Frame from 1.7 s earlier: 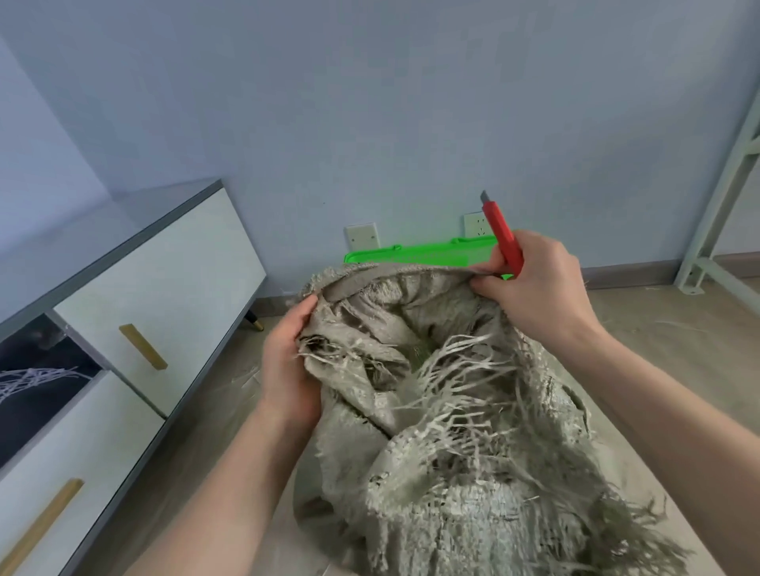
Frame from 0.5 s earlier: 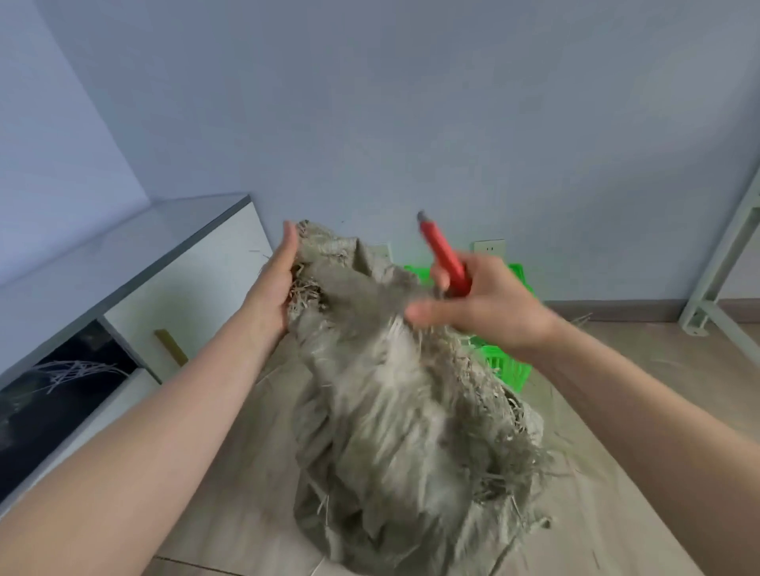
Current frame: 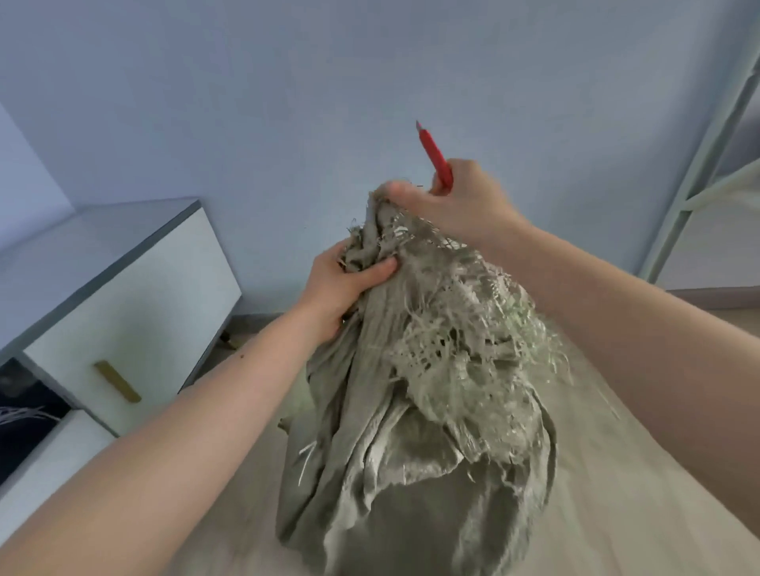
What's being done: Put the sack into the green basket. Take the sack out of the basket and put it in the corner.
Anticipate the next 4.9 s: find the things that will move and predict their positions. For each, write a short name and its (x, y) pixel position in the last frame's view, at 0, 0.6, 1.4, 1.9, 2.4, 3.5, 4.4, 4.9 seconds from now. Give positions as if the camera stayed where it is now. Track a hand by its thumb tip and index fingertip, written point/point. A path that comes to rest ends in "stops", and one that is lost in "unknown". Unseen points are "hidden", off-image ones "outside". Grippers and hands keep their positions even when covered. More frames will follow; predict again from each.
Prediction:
gray-green woven sack: (416, 398) (379, 373) (393, 404) (405, 432) (404, 428) (379, 398) (387, 388) (393, 346)
red utility knife: (436, 158) (439, 188) (422, 274) (433, 310) (445, 348) (437, 276) (412, 245) (458, 182)
left hand: (394, 266)/(385, 249) (353, 205)/(348, 226) (390, 279)/(392, 289) (367, 337)/(347, 343) (382, 423)/(336, 381) (359, 303)/(349, 320) (348, 277)/(343, 282) (379, 283)/(376, 265)
right hand: (386, 184)/(435, 194) (391, 206)/(428, 211) (385, 296)/(417, 294) (418, 334)/(444, 324) (419, 381)/(461, 358) (398, 318)/(435, 292) (369, 275)/(398, 264) (407, 194)/(439, 197)

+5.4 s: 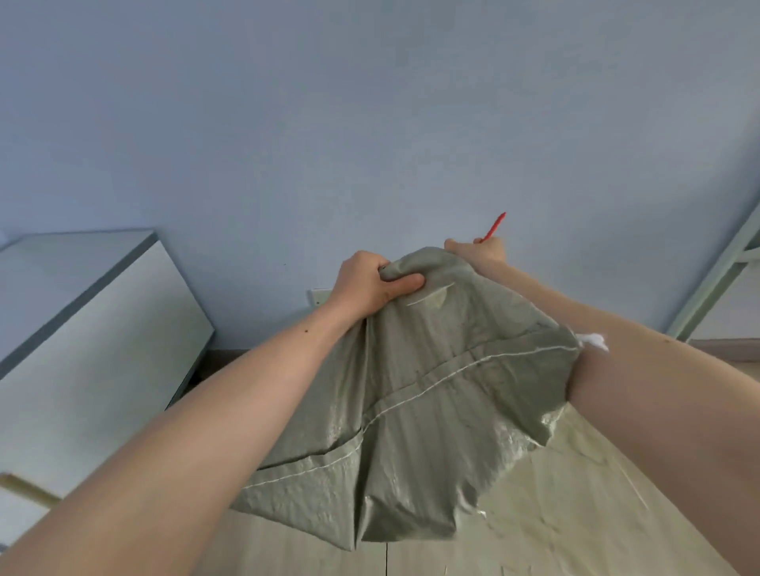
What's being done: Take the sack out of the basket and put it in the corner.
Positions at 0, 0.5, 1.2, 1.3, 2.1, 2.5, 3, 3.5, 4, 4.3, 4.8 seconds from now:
gray-green woven sack: (416, 398) (416, 373) (386, 351) (382, 352) (390, 193) (420, 188) (415, 208) (411, 118) (401, 73) (406, 50) (447, 252)
red utility knife: (493, 228) (445, 246) (447, 264) (445, 268) (434, 136) (426, 118) (457, 116) (453, 29) outside outside (479, 173)
left hand: (420, 281)/(382, 292) (401, 270)/(378, 280) (391, 413)/(368, 401) (384, 410)/(364, 414) (373, 171)/(369, 176) (400, 147)/(394, 152) (356, 235)/(309, 224) (363, 70)/(343, 91) outside/(373, 71) outside/(402, 25) (347, 226)/(336, 254)
right hand: (453, 244)/(475, 247) (455, 302)/(456, 268) (457, 283)/(464, 276) (455, 286)/(461, 278) (415, 157)/(440, 147) (411, 172)/(439, 130) (437, 167)/(466, 136) (422, 72)/(456, 58) (395, 19)/outside outside (494, 216)/(500, 181)

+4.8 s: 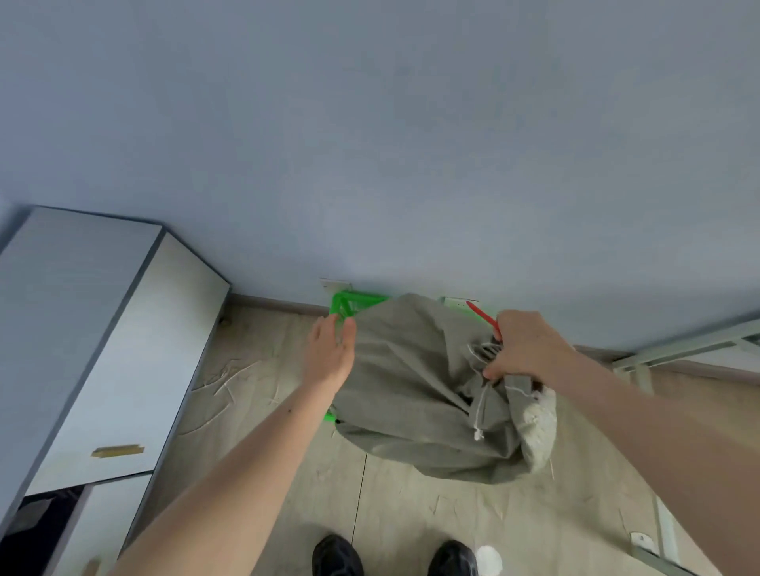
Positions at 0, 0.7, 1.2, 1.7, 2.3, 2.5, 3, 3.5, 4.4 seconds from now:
gray-green woven sack: (433, 390) (421, 386) (418, 384) (431, 348) (474, 312) (480, 260) (484, 243) (532, 197) hidden
red utility knife: (484, 317) (473, 339) (468, 286) (442, 215) outside outside hidden hidden hidden
left hand: (350, 316)/(339, 320) (395, 373)/(374, 340) (378, 353)/(354, 345) (371, 314)/(430, 330) (296, 173)/(445, 239) (295, 63)/(463, 147) outside/(478, 97) unknown
right hand: (482, 376)/(499, 346) (471, 379)/(484, 363) (445, 314)/(471, 307) (417, 256)/(449, 247) (452, 67)/(530, 12) outside unknown

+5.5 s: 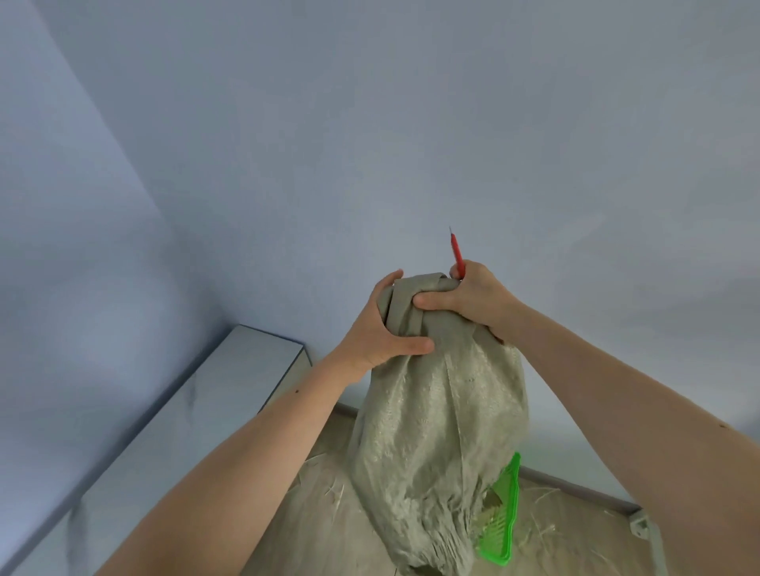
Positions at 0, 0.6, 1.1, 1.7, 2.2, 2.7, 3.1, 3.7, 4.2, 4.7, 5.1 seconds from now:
gray-green woven sack: (437, 416) (406, 437) (390, 489) outside hidden hidden hidden hidden hidden hidden hidden
red utility knife: (457, 255) (392, 286) (341, 309) outside hidden hidden hidden hidden hidden hidden hidden
left hand: (433, 348)/(405, 275) (379, 301)/(374, 314) (343, 429)/(272, 342) outside unknown
right hand: (410, 301)/(450, 284) (385, 373)/(401, 306) (326, 394)/(345, 336) outside unknown

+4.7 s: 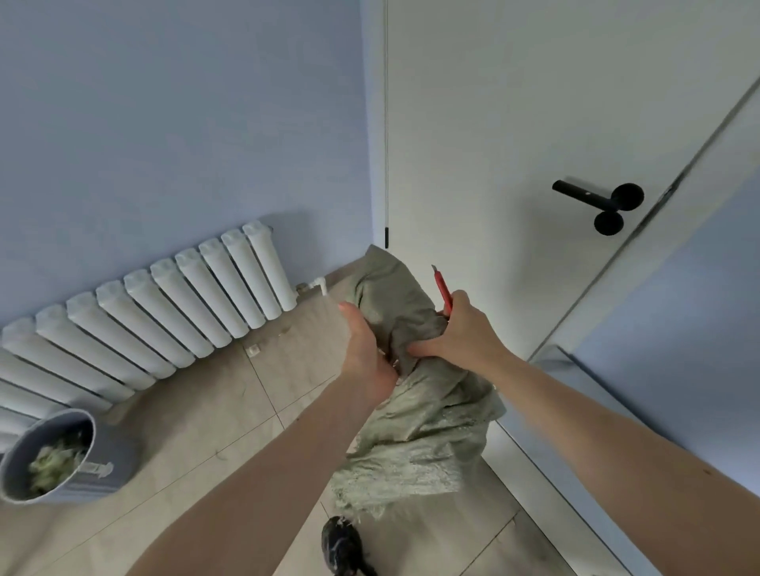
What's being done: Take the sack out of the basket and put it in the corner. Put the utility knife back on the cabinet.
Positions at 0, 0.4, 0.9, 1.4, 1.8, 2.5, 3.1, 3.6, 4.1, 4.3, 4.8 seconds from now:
gray-green woven sack: (416, 392) (384, 349) (363, 282) (338, 259) (334, 274) (352, 301) (352, 293) (357, 292) stops
red utility knife: (443, 290) (398, 231) (364, 198) (373, 216) (364, 225) (372, 269) (371, 269) (365, 278) (363, 274) (364, 268) (366, 262)
left hand: (345, 295)/(400, 317) (312, 245)/(326, 298) (335, 216)/(336, 235) (316, 209)/(315, 221) (319, 239)/(322, 246) (346, 282)/(345, 290) (354, 292)/(351, 284) (351, 283)/(348, 278) stops
right hand: (405, 348)/(442, 315) (374, 271)/(395, 251) (343, 232)/(354, 209) (346, 201)/(355, 235) (339, 235)/(355, 233) (360, 281)/(368, 270) (361, 282)/(372, 276) (359, 283)/(366, 282) (359, 282)/(366, 278) (360, 279)/(367, 274) (358, 267)/(366, 269)

